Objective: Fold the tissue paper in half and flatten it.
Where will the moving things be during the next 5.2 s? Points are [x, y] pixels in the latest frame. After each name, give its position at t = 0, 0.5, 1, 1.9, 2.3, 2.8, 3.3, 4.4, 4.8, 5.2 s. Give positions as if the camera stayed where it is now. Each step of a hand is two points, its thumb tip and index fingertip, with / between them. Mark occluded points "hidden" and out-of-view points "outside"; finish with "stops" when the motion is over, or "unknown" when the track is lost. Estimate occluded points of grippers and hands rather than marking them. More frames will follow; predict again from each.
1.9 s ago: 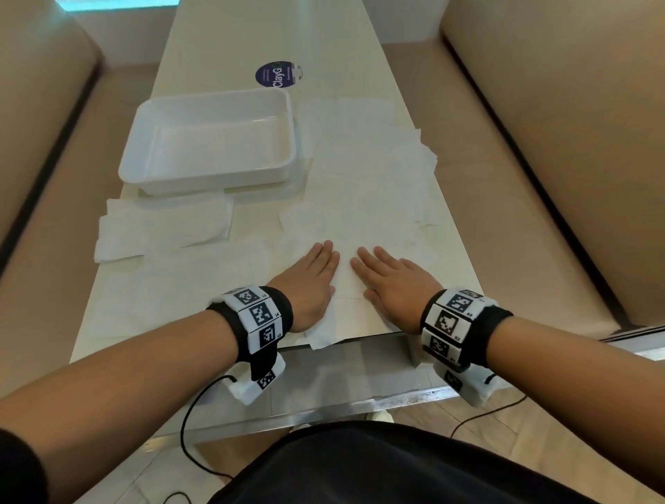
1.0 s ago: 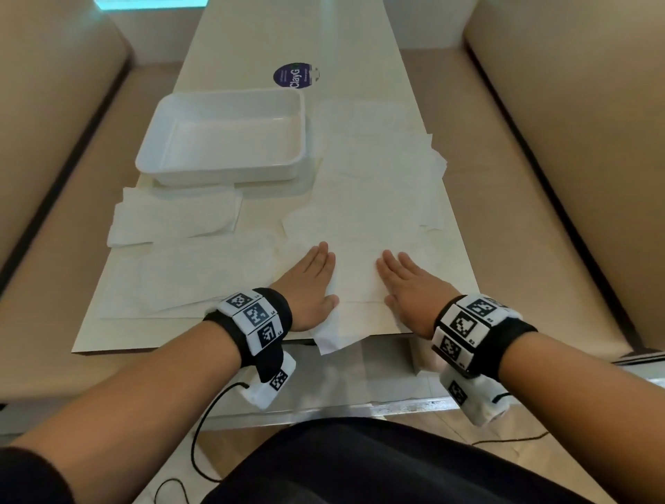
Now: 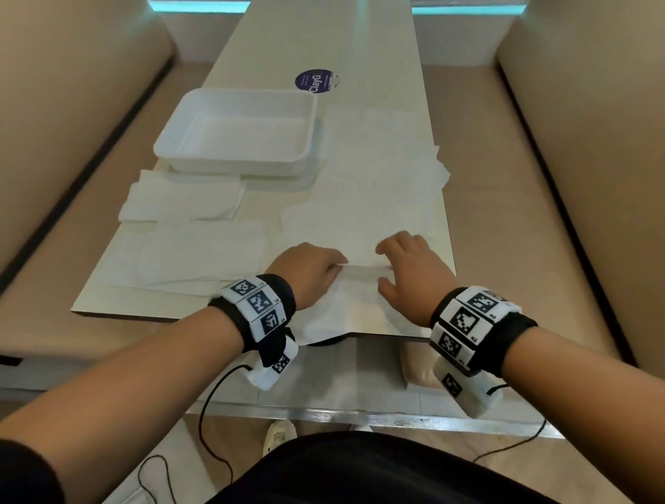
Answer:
white tissue sheet: [351, 255] [279, 218] [230, 239] [231, 239] [221, 240] stops
white tissue sheet: [348, 299] [335, 283] [321, 264] [313, 254] [331, 264] [344, 261] [337, 261] [349, 261] [353, 258] [355, 258]
left hand: [340, 262]/[346, 260] [261, 201]/[264, 209] [221, 224]/[218, 219] [231, 232]/[228, 203] [293, 287]/[300, 274] [294, 276]/[295, 279] [331, 271]/[329, 235] [330, 279]/[328, 233] [336, 280]/[343, 262] [341, 274]/[337, 274]
right hand: [381, 276]/[378, 255] [348, 332]/[324, 304] [328, 247]/[331, 252] [299, 237]/[295, 223] [337, 273]/[327, 259] [352, 285]/[345, 276] [340, 268]/[339, 235] [377, 283]/[370, 241] [376, 279]/[374, 274] [369, 284]/[370, 270]

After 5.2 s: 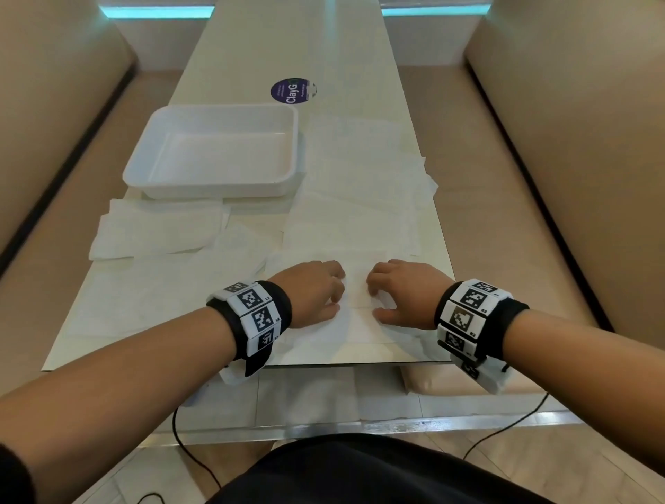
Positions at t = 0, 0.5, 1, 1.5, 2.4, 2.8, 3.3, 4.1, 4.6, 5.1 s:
white tissue sheet: [353, 281] [356, 275] [351, 259] [305, 232] [228, 198] [224, 260] [200, 229] [167, 283] stops
white tissue sheet: hidden hidden [347, 311] [347, 311] [341, 316] [333, 315] [329, 301] [322, 295] [338, 266] [331, 270]
left hand: [342, 302]/[336, 301] [351, 311]/[349, 283] [333, 266]/[344, 252] [300, 235]/[313, 222] [219, 197]/[234, 181] [240, 272]/[262, 246] [184, 234]/[205, 208] [301, 311]/[301, 256] [302, 280]/[290, 229] [326, 276]/[329, 240]
right hand: [372, 310]/[371, 294] [374, 286]/[373, 286] [376, 282]/[383, 264] [374, 330]/[361, 309] [367, 325]/[370, 318] [355, 308]/[345, 291] [359, 323]/[347, 308] [350, 278]/[351, 281] [351, 261]/[341, 246] [341, 280]/[335, 245]

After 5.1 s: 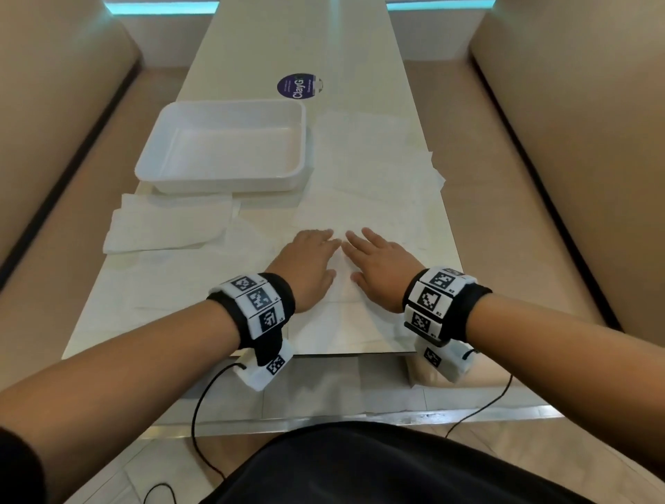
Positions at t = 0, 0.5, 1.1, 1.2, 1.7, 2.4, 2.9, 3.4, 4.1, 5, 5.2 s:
white tissue sheet: [343, 262] [349, 265] [348, 260] [349, 260] [347, 261] [339, 249] [348, 281] [346, 277] [348, 280] [355, 286] [357, 285]
left hand: [337, 269]/[339, 234] [322, 273]/[315, 239] [333, 290]/[339, 257] [334, 290]/[340, 259] [327, 283]/[328, 277] [342, 251]/[339, 252] [305, 233]/[307, 240] [304, 245]/[303, 253] [313, 264]/[302, 268] [316, 263]/[308, 266] [329, 256]/[320, 258]
right hand: [351, 273]/[345, 239] [385, 266]/[380, 235] [375, 283]/[363, 251] [376, 277]/[362, 250] [370, 288]/[361, 260] [339, 250]/[331, 242] [385, 260]/[409, 277] [374, 274]/[370, 245] [348, 279]/[336, 245] [364, 277]/[367, 237] [357, 272]/[353, 244]

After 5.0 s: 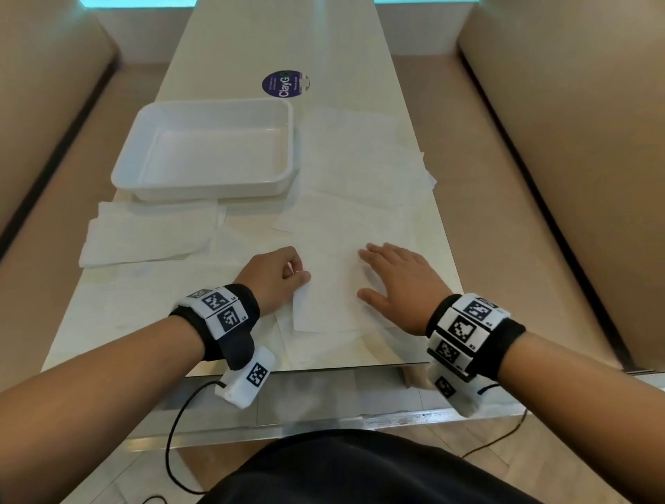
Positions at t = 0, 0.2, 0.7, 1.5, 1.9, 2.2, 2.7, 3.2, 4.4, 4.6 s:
white tissue sheet: [348, 296] [349, 298] [281, 272] [143, 304] [157, 307] [155, 289] [126, 302] stops
left hand: [307, 271]/[298, 274] [320, 266]/[310, 268] [255, 254]/[250, 255] [140, 293]/[113, 294] [219, 304]/[213, 278] [219, 295]/[206, 268] [278, 353]/[305, 314] [288, 328]/[305, 316] [291, 331]/[281, 332] [292, 323]/[289, 321]
right hand: [357, 286]/[359, 244] [350, 281]/[345, 250] [332, 266]/[340, 254] [239, 275]/[255, 250] [316, 337]/[311, 311] [335, 358]/[322, 325] [327, 337]/[327, 336] [320, 321]/[318, 302] [339, 326]/[342, 324] [334, 340]/[335, 315]

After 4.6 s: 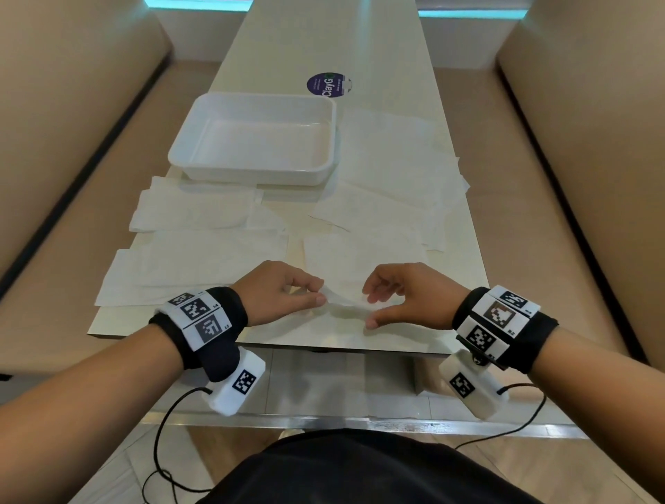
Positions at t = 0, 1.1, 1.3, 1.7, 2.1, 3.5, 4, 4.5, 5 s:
white tissue sheet: [364, 270] [362, 207] [360, 214] [355, 228] [357, 234] [357, 301] [358, 288] [362, 281] [364, 280]
left hand: [325, 300]/[321, 300] [312, 234]/[317, 220] [305, 216]/[311, 204] [307, 224]/[283, 156] [314, 224]/[315, 216] [321, 264]/[314, 273] [339, 248]/[334, 256] [310, 277]/[311, 271] [315, 283]/[312, 274]
right hand: [364, 320]/[366, 297] [397, 203]/[411, 189] [398, 237]/[409, 191] [403, 238]/[429, 150] [394, 241]/[398, 235] [383, 313]/[396, 267] [340, 276]/[341, 249] [350, 262]/[356, 254] [350, 264]/[352, 254]

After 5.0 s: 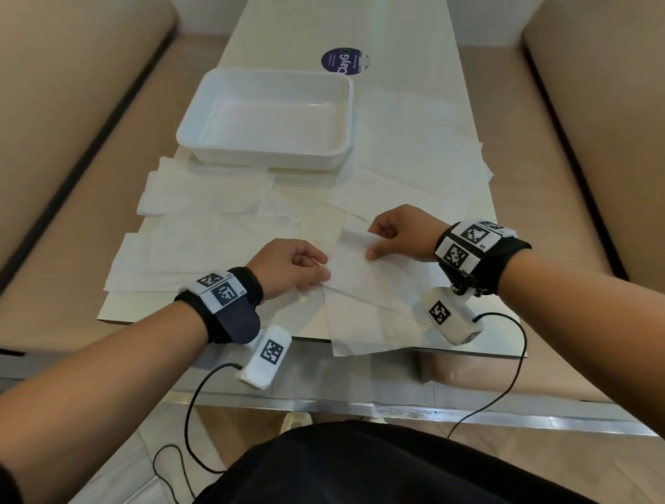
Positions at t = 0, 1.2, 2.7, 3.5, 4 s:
white tissue sheet: [379, 272] [376, 267] [388, 274] [367, 268] [335, 266]
left hand: [329, 275]/[326, 264] [333, 233]/[320, 244] [370, 276]/[380, 245] [347, 279]/[342, 237] [332, 277]/[326, 236]
right hand: [366, 256]/[368, 244] [428, 261]/[432, 251] [430, 259]/[412, 258] [385, 287]/[389, 247] [336, 277]/[334, 237]

